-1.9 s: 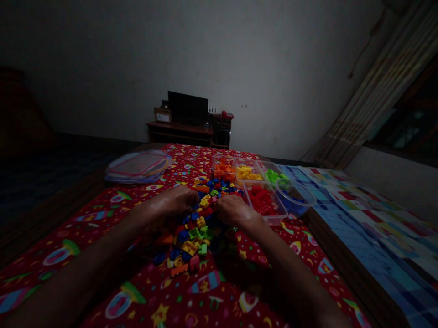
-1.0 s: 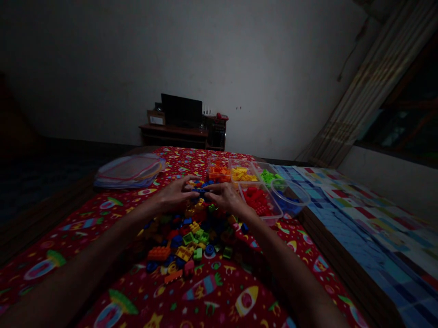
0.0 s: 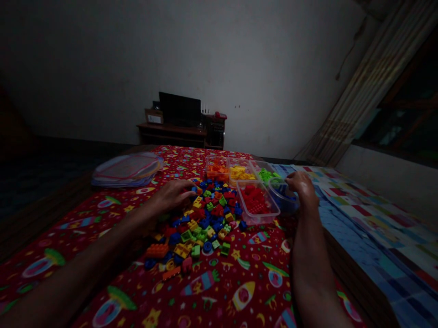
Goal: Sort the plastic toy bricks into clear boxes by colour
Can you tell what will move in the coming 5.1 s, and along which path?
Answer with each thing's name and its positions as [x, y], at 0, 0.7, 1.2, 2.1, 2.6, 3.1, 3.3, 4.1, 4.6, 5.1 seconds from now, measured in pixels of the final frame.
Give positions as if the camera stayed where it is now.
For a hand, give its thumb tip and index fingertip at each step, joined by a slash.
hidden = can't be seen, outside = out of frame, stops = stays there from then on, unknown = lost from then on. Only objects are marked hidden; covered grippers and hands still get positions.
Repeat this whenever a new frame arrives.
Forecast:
blue toy bricks: hidden hidden hidden hidden hidden hidden hidden [201, 189] [208, 187] [280, 179]
left hand: [194, 192]/[196, 190] [185, 218]/[191, 215] [195, 203]/[196, 200] [201, 187]/[201, 185] [198, 197]/[203, 195] [195, 198]/[197, 195] [198, 202]/[199, 198] [201, 193]/[198, 193] [201, 187]/[200, 180] [188, 192]/[192, 193]
right hand: [289, 181]/[286, 183] [208, 216]/[204, 215] [208, 204]/[201, 196] [226, 181]/[220, 178] [276, 172]/[276, 168] [208, 203]/[203, 193] [213, 202]/[203, 191] [204, 193]/[199, 186] [210, 193]/[207, 189] [279, 180]/[279, 176]

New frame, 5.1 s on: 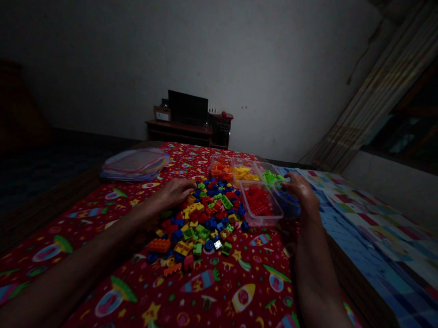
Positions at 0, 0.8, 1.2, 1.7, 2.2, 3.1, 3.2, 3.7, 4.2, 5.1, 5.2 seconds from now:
left hand: [193, 190]/[196, 191] [196, 194]/[196, 191] [192, 202]/[197, 199] [191, 204]/[197, 200] [201, 220]/[202, 215] [205, 189]/[204, 190] [193, 184]/[190, 186] [181, 201]/[182, 201] [205, 192]/[205, 193] [196, 184]/[192, 180] [199, 181]/[194, 177]
right hand: [284, 183]/[284, 179] [214, 205]/[213, 208] [210, 215]/[205, 209] [220, 201]/[215, 202] [211, 207]/[204, 203] [215, 196]/[210, 193] [226, 188]/[223, 186] [252, 183]/[252, 181] [202, 205]/[196, 182] [217, 199]/[216, 202] [210, 205]/[208, 206]

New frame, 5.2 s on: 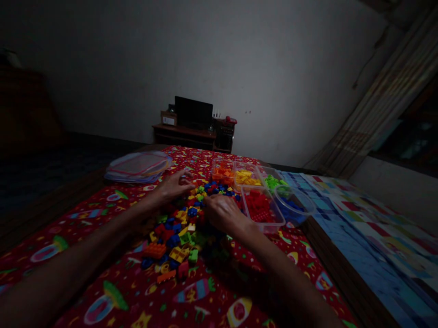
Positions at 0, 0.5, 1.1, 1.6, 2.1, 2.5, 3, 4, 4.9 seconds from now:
left hand: [199, 186]/[194, 181] [225, 157]/[221, 157] [191, 191]/[191, 187] [206, 204]/[208, 193] [143, 221]/[151, 206] [171, 250]/[176, 212] [211, 205]/[212, 193] [195, 215]/[195, 214] [211, 195]/[202, 192]
right hand: [209, 210]/[207, 210] [205, 218]/[202, 218] [205, 221]/[202, 220] [214, 207]/[210, 204] [194, 222]/[193, 212] [197, 219]/[196, 212] [213, 207]/[204, 192] [251, 187]/[247, 190] [202, 207]/[200, 199]

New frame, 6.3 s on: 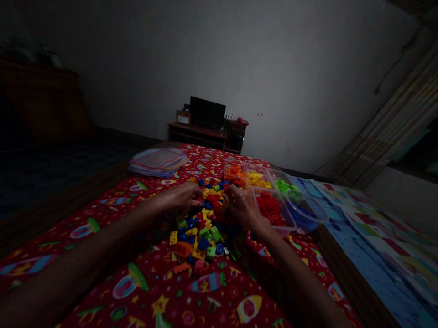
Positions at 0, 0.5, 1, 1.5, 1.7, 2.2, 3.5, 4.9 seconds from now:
left hand: [202, 205]/[201, 202] [220, 197]/[218, 188] [216, 190]/[212, 185] [224, 196]/[223, 190] [214, 196]/[217, 193] [211, 199]/[213, 197] [212, 199]/[211, 197] [221, 193]/[222, 190]
right hand: [226, 196]/[225, 196] [220, 203]/[214, 195] [228, 204]/[226, 210] [225, 201]/[221, 197] [255, 191]/[254, 189] [231, 197]/[227, 194] [223, 207]/[221, 211] [249, 190]/[248, 188]

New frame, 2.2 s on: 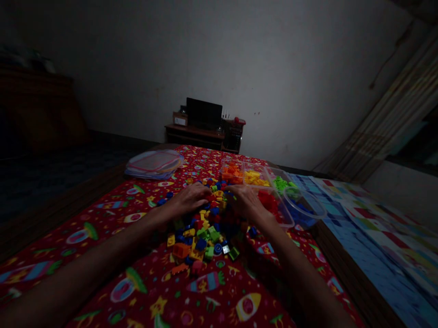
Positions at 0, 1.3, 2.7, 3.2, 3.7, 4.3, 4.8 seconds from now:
left hand: [208, 200]/[210, 197] [209, 199]/[208, 198] [218, 193]/[219, 190] [213, 220]/[210, 220] [206, 196]/[207, 193] [212, 198]/[209, 197] [218, 195]/[219, 189]
right hand: [228, 197]/[224, 194] [220, 207]/[218, 211] [246, 189]/[245, 187] [245, 194]/[244, 197] [236, 203]/[228, 198] [231, 198]/[226, 198] [221, 202]/[218, 202]

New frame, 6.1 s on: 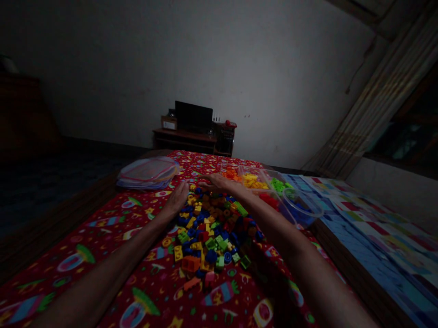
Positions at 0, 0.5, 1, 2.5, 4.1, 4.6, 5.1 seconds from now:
left hand: [188, 185]/[190, 181] [203, 192]/[205, 188] [222, 193]/[225, 186] [219, 201]/[218, 192] unknown
right hand: [200, 187]/[201, 185] [202, 196]/[200, 196] [229, 196]/[225, 198] [226, 206]/[221, 196] [251, 179]/[246, 184] [262, 166]/[263, 172] [231, 184]/[226, 185]

